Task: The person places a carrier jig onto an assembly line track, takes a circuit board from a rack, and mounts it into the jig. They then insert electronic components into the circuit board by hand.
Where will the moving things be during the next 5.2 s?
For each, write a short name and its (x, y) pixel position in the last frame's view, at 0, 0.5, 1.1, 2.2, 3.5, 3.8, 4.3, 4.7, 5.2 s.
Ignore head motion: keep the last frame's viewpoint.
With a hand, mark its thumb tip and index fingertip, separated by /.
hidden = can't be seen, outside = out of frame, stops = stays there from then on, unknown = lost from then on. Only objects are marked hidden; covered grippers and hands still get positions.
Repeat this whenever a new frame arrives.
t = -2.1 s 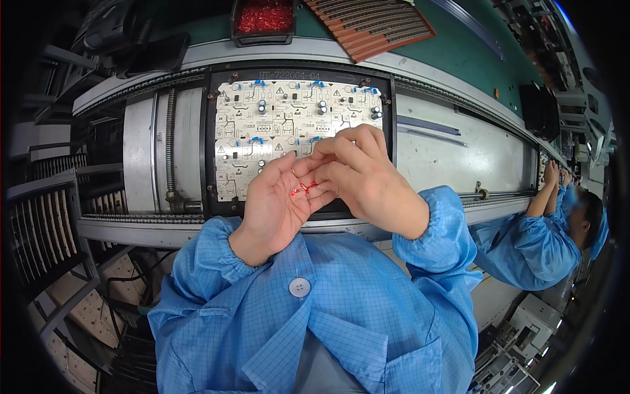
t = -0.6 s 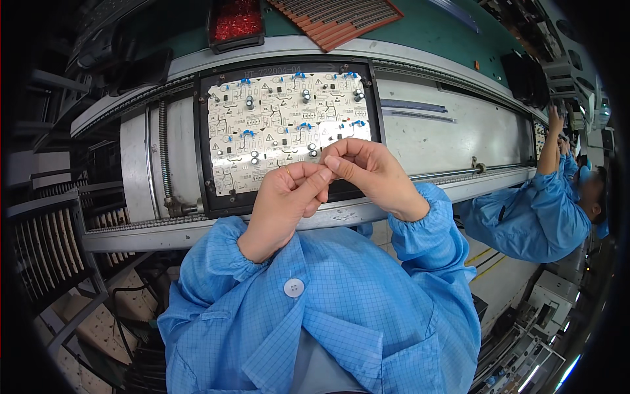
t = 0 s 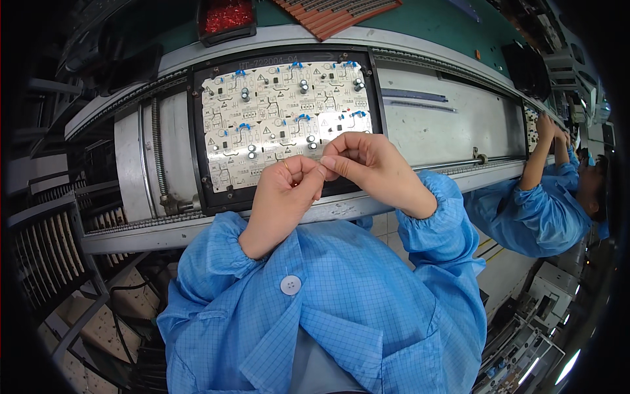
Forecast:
small red LED: (321, 164) (354, 158) (351, 160) (354, 161) hidden hidden hidden hidden hidden
small red LED: hidden hidden hidden hidden (288, 163) (287, 156) (284, 158) (282, 158) (275, 164)
left hand: (322, 169)/(332, 174) (304, 172)/(323, 174) (298, 177)/(320, 177) (286, 177)/(310, 174) (282, 163)/(296, 164) (285, 161)/(293, 166) (281, 164)/(289, 169) (283, 163)/(293, 169) (278, 168)/(285, 177)
right hand: (327, 162)/(322, 163) (359, 157)/(362, 152) (358, 158)/(358, 153) (362, 158)/(363, 153) (295, 162)/(293, 158) (292, 154)/(288, 154) (286, 151)/(281, 157) (285, 150)/(282, 156) (283, 162)/(284, 162)

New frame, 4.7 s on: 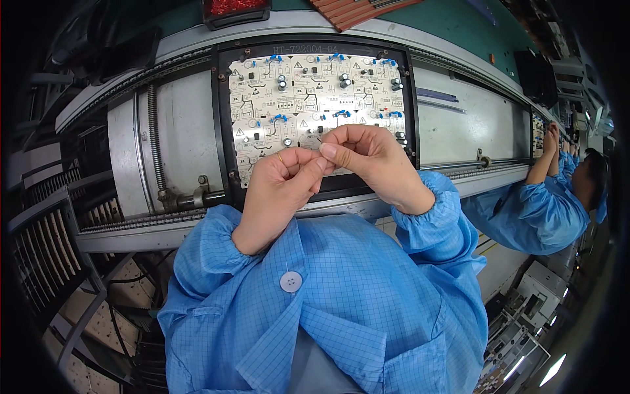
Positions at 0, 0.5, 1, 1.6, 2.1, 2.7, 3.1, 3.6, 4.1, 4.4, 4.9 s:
handful of red LEDs: hidden hidden hidden hidden (276, 180) (277, 191) hidden hidden hidden (278, 206) (275, 209)
small red LED: (322, 155) (313, 159) (325, 100) (331, 104) (334, 107) (342, 104) stops
small red LED: hidden hidden hidden hidden hidden (284, 188) (293, 173) (314, 172) (319, 178) (350, 157) (340, 161)
left hand: (322, 159)/(329, 165) (315, 164)/(321, 174) (294, 165)/(315, 167) (287, 165)/(310, 168) (260, 143)/(311, 146) (264, 147)/(304, 147) (293, 164)/(298, 181) (310, 175)/(314, 180) (314, 182)/(320, 186) (285, 181)/(305, 186) (281, 187)/(304, 189)
right hand: (326, 147)/(320, 152) (321, 158)/(320, 158) (335, 97)/(334, 92) (342, 99)/(339, 97) (343, 103)/(341, 98) (299, 189)/(297, 176) (302, 176)/(300, 171) (317, 167)/(307, 169) (323, 174)/(320, 174) (357, 155)/(359, 152) (346, 161)/(346, 157)

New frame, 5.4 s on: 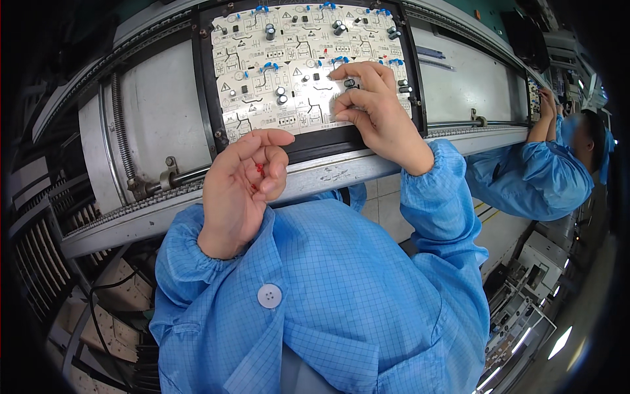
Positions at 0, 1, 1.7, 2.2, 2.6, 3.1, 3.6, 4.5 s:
small red LED: hidden (271, 166) (283, 115) (264, 106) (289, 106) (273, 107) (269, 96) (267, 65)
left hand: (249, 134)/(288, 139) (234, 116)/(300, 113) (275, 122)/(299, 119) (260, 108)/(262, 126) (287, 116)/(296, 125) (277, 117)/(286, 125) (262, 120)/(275, 123) (244, 132)/(266, 121)

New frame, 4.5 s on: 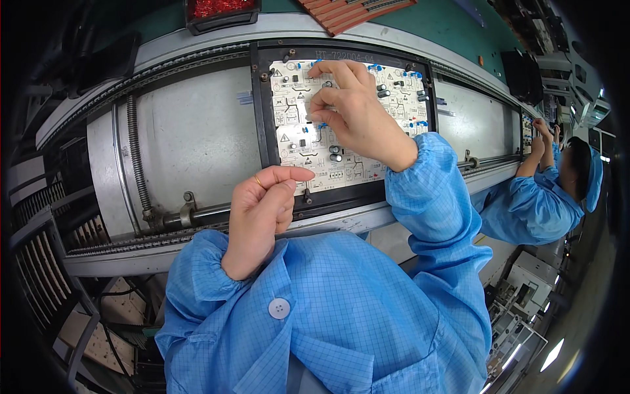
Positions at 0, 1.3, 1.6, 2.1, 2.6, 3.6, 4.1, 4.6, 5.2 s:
small red LED: hidden hidden (291, 170) (323, 184) (314, 190) (310, 195) (327, 180) (320, 176) hidden
left hand: (290, 185)/(309, 176) (259, 154)/(283, 161) (288, 168)/(292, 187) (320, 191)/(323, 194) (310, 197)/(310, 203) (313, 199)/(316, 202) (274, 192)/(290, 204) (267, 187)/(284, 202) outside
right hand: (324, 114)/(318, 110) (304, 192)/(312, 183) (300, 177)/(299, 172) (322, 179)/(313, 182) (320, 183)/(306, 185) (316, 194)/(309, 194) (333, 178)/(335, 174) (329, 174)/(330, 172) (349, 194)/(351, 188)

